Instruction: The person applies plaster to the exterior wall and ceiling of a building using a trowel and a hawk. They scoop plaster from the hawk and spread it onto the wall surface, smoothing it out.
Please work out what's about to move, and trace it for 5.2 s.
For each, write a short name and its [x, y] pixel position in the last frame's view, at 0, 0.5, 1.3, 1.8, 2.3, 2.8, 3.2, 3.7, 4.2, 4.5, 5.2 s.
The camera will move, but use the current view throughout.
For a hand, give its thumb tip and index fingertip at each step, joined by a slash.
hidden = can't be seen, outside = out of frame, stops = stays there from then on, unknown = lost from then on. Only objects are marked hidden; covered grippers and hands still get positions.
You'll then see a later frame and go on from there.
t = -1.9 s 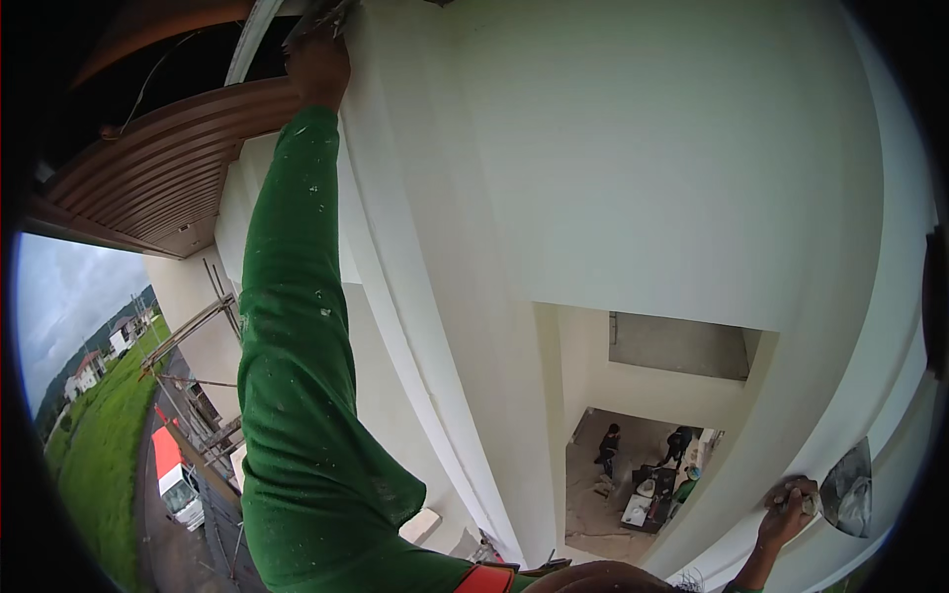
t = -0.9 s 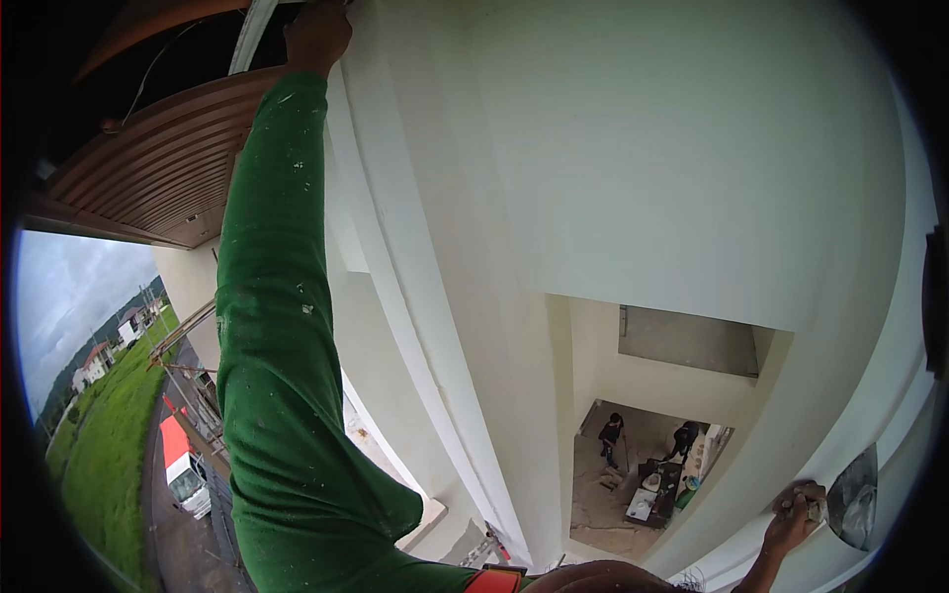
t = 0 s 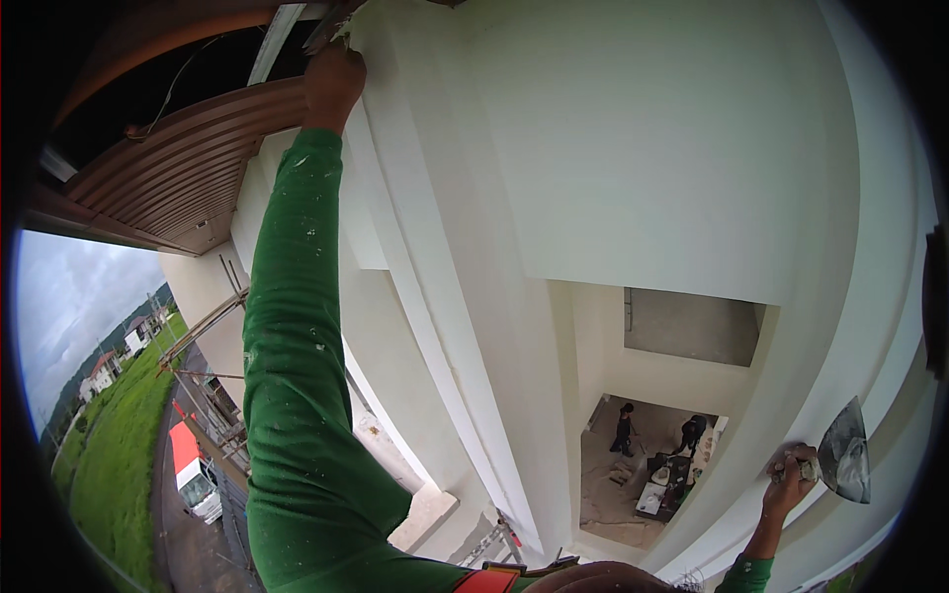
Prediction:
rectangular plaster scraper with wooden grip: [332, 30] [363, 18] [349, 15] [352, 16] [344, 15] [331, 22] [347, 30] [354, 30] [364, 26] [366, 23] [352, 34]
wide triangular putty knife: [842, 455] [840, 462] [839, 468] [841, 474] [841, 476] [840, 472] [837, 474] [827, 492] [821, 500] stops
left hand: [351, 53]/[347, 47] [363, 14]/[361, 7] [358, 25]/outside [370, 20]/outside [347, 35]/[341, 18] [337, 44]/[331, 37] [355, 25]/[348, 23] [350, 3]/outside outside/[357, 2] outside [335, 14]/[333, 8]
right hand: [791, 456]/[794, 459] [788, 459]/[792, 459] [790, 459]/[792, 458] [791, 460]/[794, 457] [790, 462]/[792, 457] [789, 459]/[794, 455] [787, 461]/[791, 457] [781, 470]/[785, 463] stops

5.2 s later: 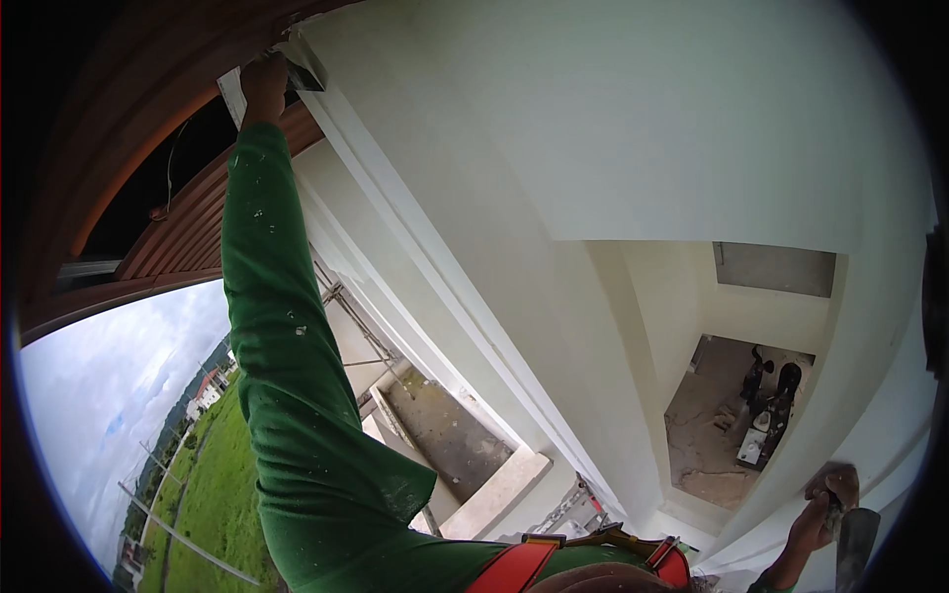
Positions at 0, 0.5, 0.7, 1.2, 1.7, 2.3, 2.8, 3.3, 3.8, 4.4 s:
rectangular plaster scraper with wooden grip: [302, 65] [303, 62] [303, 60] [285, 51] [427, 345] [564, 464] [587, 506] [561, 528] [625, 439] [638, 404]
wide triangular putty knife: [856, 543] [854, 544] [854, 544] [854, 547] [857, 531] [683, 447] [624, 459] [594, 464] [552, 477] [562, 498]
left hand: [277, 58]/[273, 53] [288, 47]/[286, 46] [286, 44]/[281, 39] [260, 42]/[258, 39] [380, 365]/[388, 345] [547, 484]/[554, 482] [562, 521]/[580, 513] [588, 519]/[610, 512] [538, 514]/[544, 508] [550, 540]/[550, 536]
right hand: [825, 493]/[830, 483] [824, 493]/[830, 483] [825, 493]/[831, 483] [826, 494]/[831, 484] [823, 481]/[826, 477] [635, 509]/[664, 494] [601, 525]/[602, 532] [587, 540]/[582, 536] [633, 465]/[632, 458] [655, 406]/[656, 382]

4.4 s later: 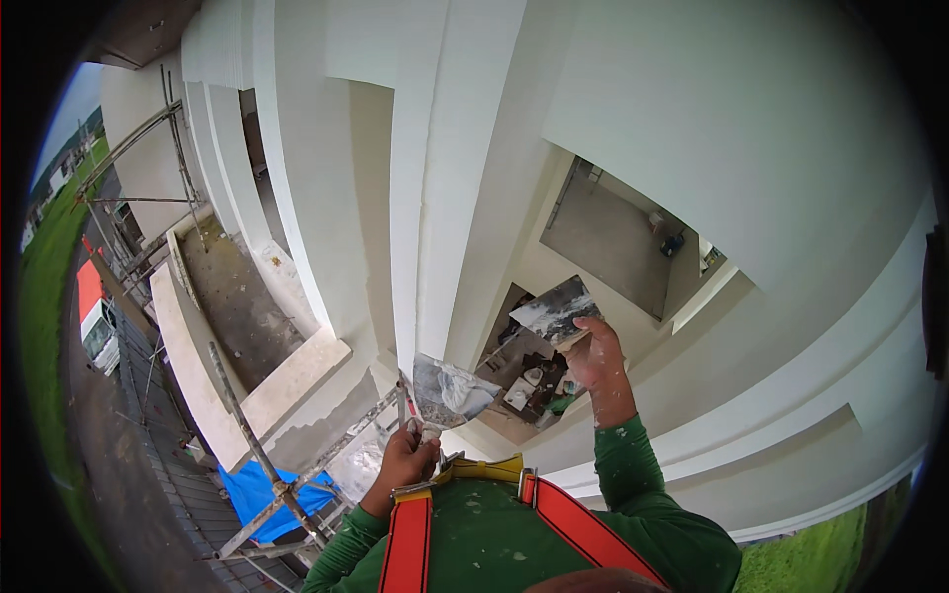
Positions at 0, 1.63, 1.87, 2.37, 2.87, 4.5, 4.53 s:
rectangular plaster scraper with wooden grip: [558, 313] outside hidden hidden outside [642, 58] [638, 18]
wide triangular putty knife: [448, 394] [355, 407] [347, 401] [356, 404] [345, 393] [407, 434] [402, 434]
left hand: [436, 442]/[432, 437] [357, 445]/[357, 451] [354, 443]/[352, 448] [354, 445]/[351, 449] [350, 438]/[346, 431] [394, 472]/[386, 468] [392, 471]/[384, 468]
right hand: [580, 319]/[577, 298] outside unknown

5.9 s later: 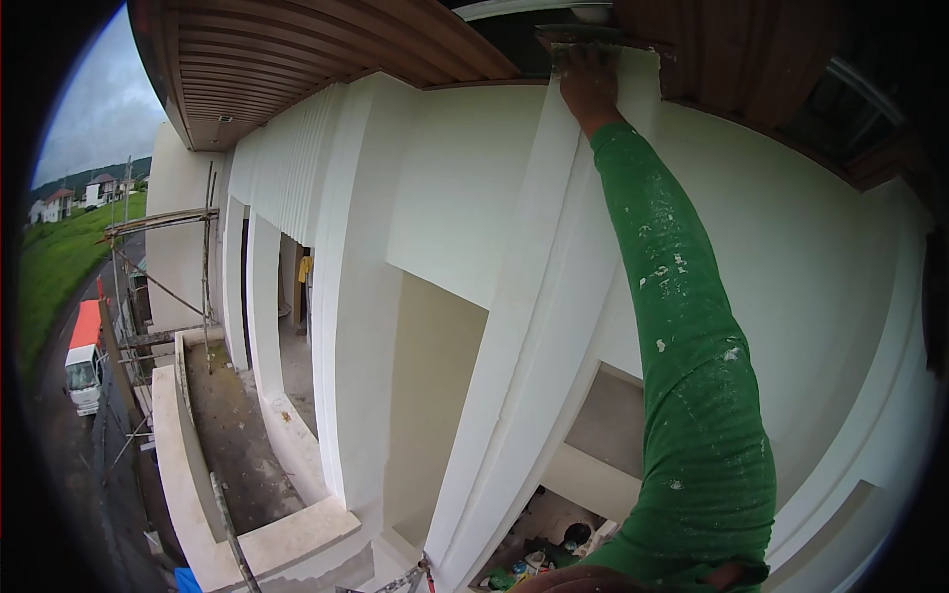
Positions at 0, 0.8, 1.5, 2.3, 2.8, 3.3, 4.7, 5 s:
rectangular plaster scraper with wooden grip: [578, 52] [586, 58] [589, 55] [583, 55] [494, 216] [578, 506] outside outside
wide triangular putty knife: hidden hidden hidden [344, 592] [353, 582] [516, 508] [575, 570] outside
left hand: outside outside outside outside outside [509, 538]/[509, 547] [554, 587]/[546, 579] outside
right hand: [571, 70]/[567, 54] [575, 79]/[573, 67] [581, 66]/[578, 53] [576, 66]/[573, 52] [526, 238]/[509, 221] [592, 521]/[592, 515] outside outside/[659, 590]

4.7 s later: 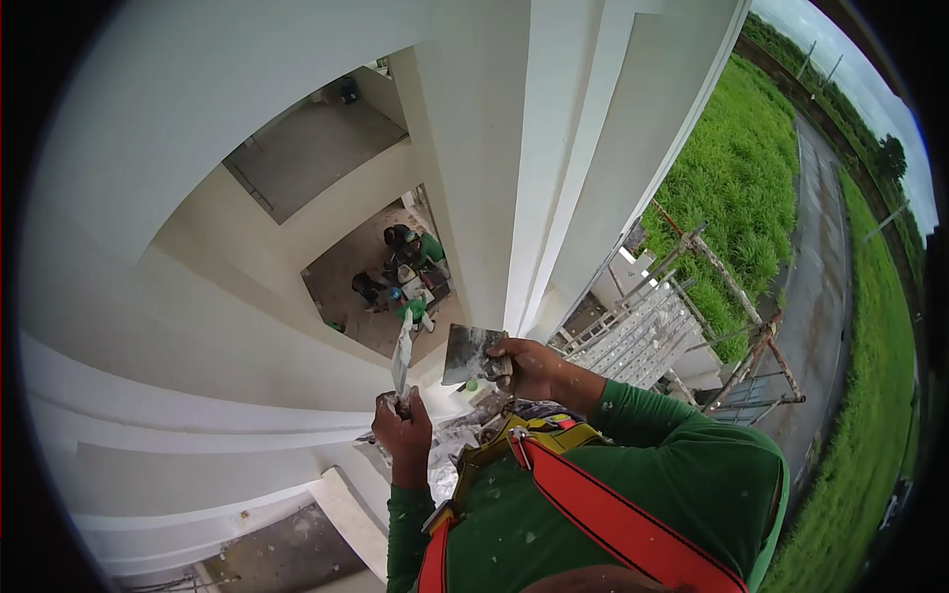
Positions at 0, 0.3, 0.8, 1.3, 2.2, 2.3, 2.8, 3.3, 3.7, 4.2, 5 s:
rectangular plaster scraper with wooden grip: [476, 356] [493, 318] [515, 330] [512, 381] [611, 38] outside outside [568, 124] [562, 139] [554, 155] [554, 146]
wide triangular putty knife: [402, 360] [464, 417] [436, 395] [442, 389] [502, 342] [500, 346] [470, 370] [472, 365] [465, 355] [459, 354] [445, 343]
left hand: [414, 394]/[401, 398] [442, 433]/[435, 434] [445, 434]/[456, 437] [457, 426]/[456, 423] [506, 375]/[495, 383] [505, 371]/[495, 380] [485, 397]/[478, 411] [483, 392]/[474, 407] [478, 391]/[470, 406] [473, 386]/[463, 400] [467, 375]/[458, 381]
right hand: [493, 351]/[487, 351] [509, 316]/[486, 307] [529, 348]/[520, 339] [535, 383]/[525, 379] [635, 68]/[631, 27] outside outside [591, 137]/[569, 103] outside [572, 167]/[550, 140] [567, 162]/[549, 130]

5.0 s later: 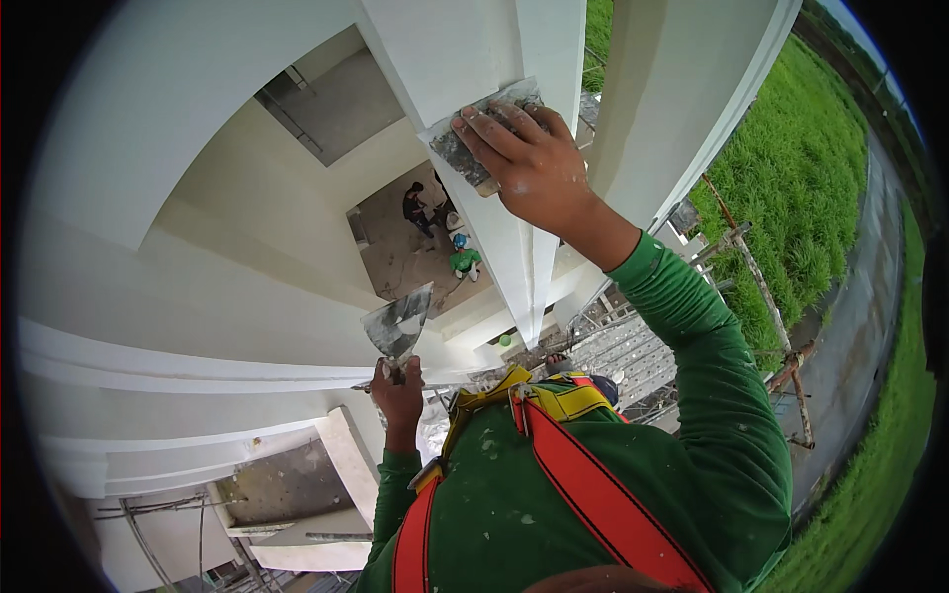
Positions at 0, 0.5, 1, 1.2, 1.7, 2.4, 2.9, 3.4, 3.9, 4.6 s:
rectangular plaster scraper with wooden grip: [474, 136] [537, 274] [595, 199] [548, 250] [628, 231] [745, 326] [669, 355] [621, 308] [637, 313] [524, 374]
wide triangular putty knife: [399, 325] [438, 269] [434, 312] [489, 278] [554, 281] [526, 258] [445, 367] [459, 426] [472, 475] [490, 452]
left hand: [415, 359]/[408, 363] [449, 330]/[454, 326] [451, 343]/[445, 335] [489, 328]/[494, 327] [543, 321]/[529, 310] [521, 301]/[508, 299] [440, 375]/[430, 385] [435, 430]/[436, 442] [488, 476]/[499, 481] [501, 450]/[510, 443]
right hand: [497, 154]/[463, 120] [559, 267]/[547, 263] [631, 222]/[609, 187] [571, 277]/[563, 250] [622, 276]/[634, 233] [740, 343]/[740, 344] [664, 369]/[663, 373] [624, 317]/[625, 320] [633, 307]/[639, 306] [520, 373]/[527, 364]

